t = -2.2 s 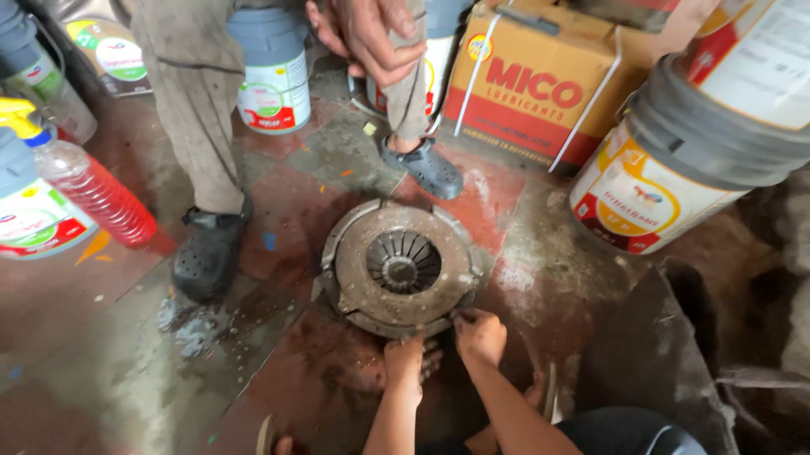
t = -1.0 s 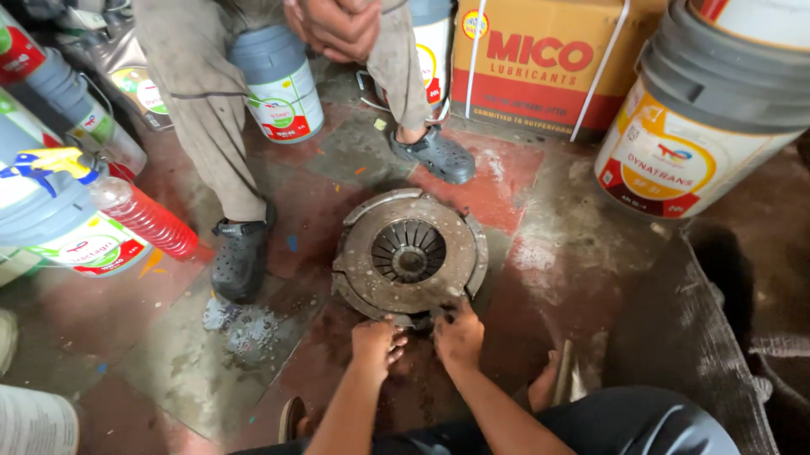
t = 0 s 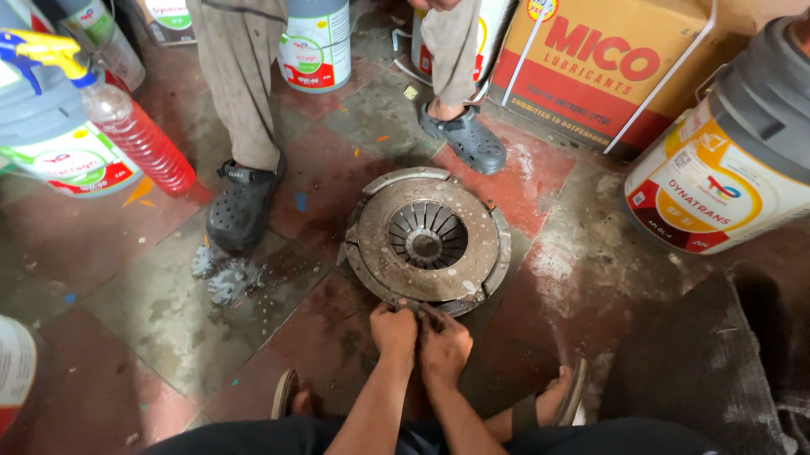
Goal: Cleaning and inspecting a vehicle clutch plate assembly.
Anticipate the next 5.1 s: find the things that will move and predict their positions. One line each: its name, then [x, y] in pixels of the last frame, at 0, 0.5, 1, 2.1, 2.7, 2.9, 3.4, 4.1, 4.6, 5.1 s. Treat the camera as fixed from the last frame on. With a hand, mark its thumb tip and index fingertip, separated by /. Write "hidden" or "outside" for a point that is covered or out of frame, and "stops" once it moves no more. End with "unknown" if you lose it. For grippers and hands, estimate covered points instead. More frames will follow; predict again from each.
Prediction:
right hand: [423, 314]/[429, 307] [428, 319]/[430, 309] [442, 329]/[441, 319] [447, 315]/[454, 311] [467, 316]/[466, 315] [466, 311]/[457, 318] [450, 314]/[457, 318] [462, 310]/[466, 320] [451, 318]/[454, 327] [458, 312]/[456, 327]

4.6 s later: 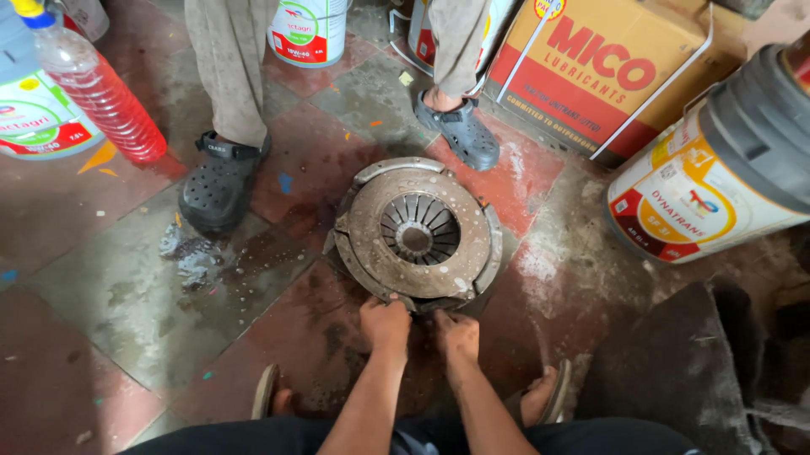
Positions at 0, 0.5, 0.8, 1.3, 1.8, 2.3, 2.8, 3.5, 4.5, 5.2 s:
left hand: [395, 292]/[397, 294] [397, 293]/[402, 296] [397, 292]/[403, 293] [398, 290]/[403, 295] [395, 294]/[390, 301] [394, 292]/[397, 290] [382, 284]/[385, 292] [383, 281]/[385, 285] [334, 261]/[333, 272] [406, 283]/[396, 299]
right hand: [439, 310]/[441, 320] [447, 306]/[443, 320] [437, 309]/[435, 316] [458, 308]/[448, 319] [481, 308]/[476, 315] [447, 316]/[442, 318] [439, 310]/[436, 321] [439, 311]/[434, 319] [440, 313]/[433, 324] [470, 280]/[473, 290]

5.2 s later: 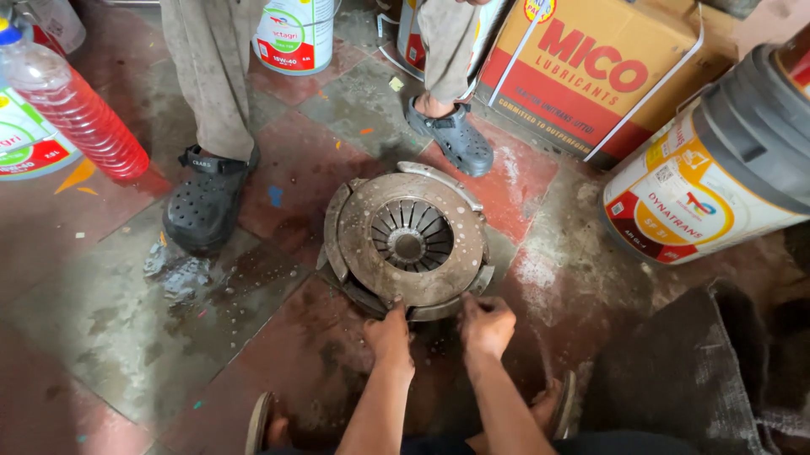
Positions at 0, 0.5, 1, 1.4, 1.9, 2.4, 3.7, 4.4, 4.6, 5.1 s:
small gray sandpaper piece: hidden hidden [495, 292] [500, 257] [495, 253] [493, 263] [482, 268] hidden hidden hidden
left hand: [400, 297]/[390, 313] [405, 296]/[394, 309] [407, 297]/[393, 304] [412, 296]/[401, 300] [410, 294]/[388, 317] [411, 296]/[390, 316] [413, 291]/[379, 318] [412, 294]/[379, 322] [413, 293]/[389, 316] [421, 293]/[417, 312]
right hand: [466, 293]/[469, 303] [472, 294]/[476, 295] [475, 289]/[495, 280] [499, 255]/[503, 264] [488, 254]/[498, 260] [491, 259]/[492, 257] [492, 278]/[473, 266] [484, 298]/[466, 278] [482, 299]/[463, 277] [448, 309]/[442, 299]

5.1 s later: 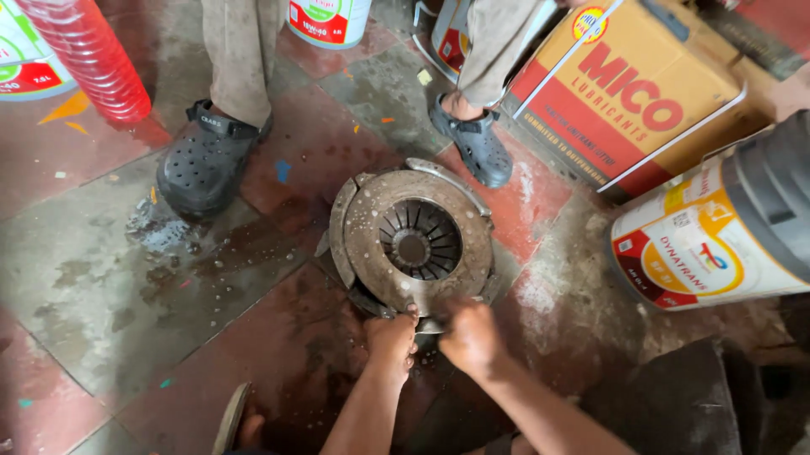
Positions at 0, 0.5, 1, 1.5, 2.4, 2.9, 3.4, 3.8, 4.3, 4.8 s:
metal clutch pressure plate: [413, 244] [417, 244] [406, 240] [411, 239] [414, 255] [404, 255] [398, 262] [398, 259] stops
small gray sandpaper piece: hidden hidden [526, 316] [528, 313] [524, 278] [466, 284] hidden hidden hidden hidden
left hand: [417, 305]/[411, 325] [418, 307]/[410, 329] [418, 317]/[424, 329] [376, 301]/[383, 314] [407, 343]/[414, 293] [414, 333]/[416, 297] [434, 335]/[420, 300] [436, 344]/[420, 298] [433, 340]/[420, 296] [433, 337]/[420, 292]
right hand: [444, 326]/[440, 315] [451, 335]/[447, 311] [530, 329]/[519, 322] [523, 320]/[519, 319] [524, 287]/[523, 282] [456, 287]/[459, 295] [408, 238]/[399, 223] [417, 238]/[413, 231] [400, 228]/[408, 228] [409, 235]/[412, 231]

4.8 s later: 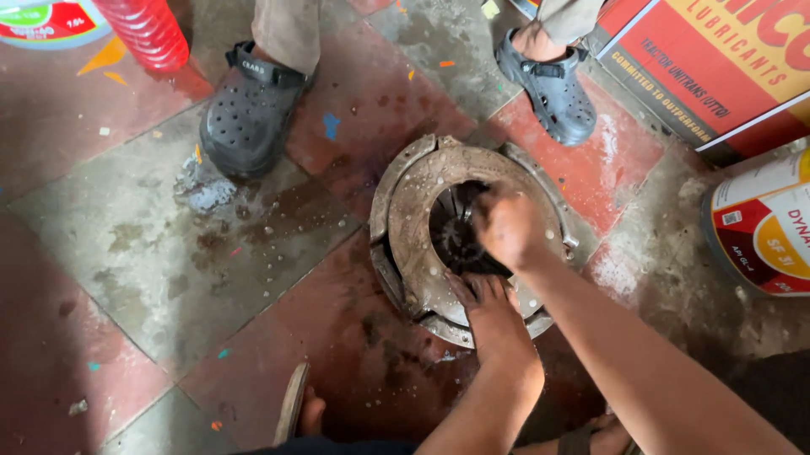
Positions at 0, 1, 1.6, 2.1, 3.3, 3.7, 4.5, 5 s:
metal clutch pressure plate: [470, 238] [472, 237] [471, 239] [482, 231] [473, 203] [408, 233] [411, 240] [415, 253]
small gray sandpaper piece: hidden hidden [570, 216] [675, 279] hidden hidden hidden hidden
left hand: [511, 333]/[495, 281] [529, 329]/[504, 279] [510, 318]/[497, 278] [510, 329]/[510, 278] [462, 181]/[471, 170] [400, 252]/[393, 235] [404, 298]/[415, 306] [441, 337]/[438, 343]
right hand: [481, 213]/[484, 208] [471, 235]/[481, 232] [581, 202]/[552, 219] [691, 274]/[655, 282] [634, 274]/[613, 268] [555, 287]/[533, 280] [549, 280]/[520, 278] [552, 304]/[527, 299]

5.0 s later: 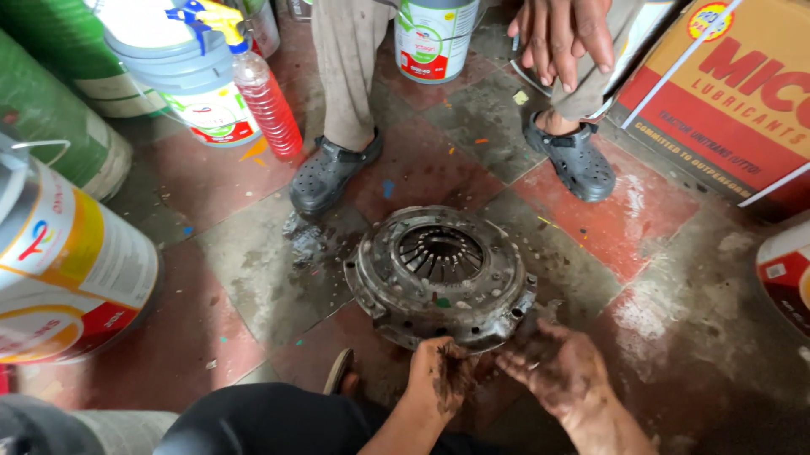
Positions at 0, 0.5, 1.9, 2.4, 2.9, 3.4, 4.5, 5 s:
metal clutch pressure plate: [439, 274] [448, 274] [503, 283] [503, 283] [503, 283] [503, 283] [495, 283] [491, 284]
small gray sandpaper piece: hidden hidden [691, 266] outside [728, 270] [657, 281] hidden [506, 302]
left hand: [455, 344]/[452, 347] [469, 361]/[473, 355] [512, 390]/[507, 376] [580, 348]/[583, 292] [530, 395]/[546, 338] [485, 329]/[444, 274] [474, 310]/[468, 270] [469, 311]/[469, 261]
right hand: [545, 321]/[527, 317] [541, 316]/[512, 308] [688, 264]/[688, 263] outside [728, 271]/[721, 266] [665, 284]/[660, 278] [515, 308]/[519, 288] [499, 305]/[501, 302]

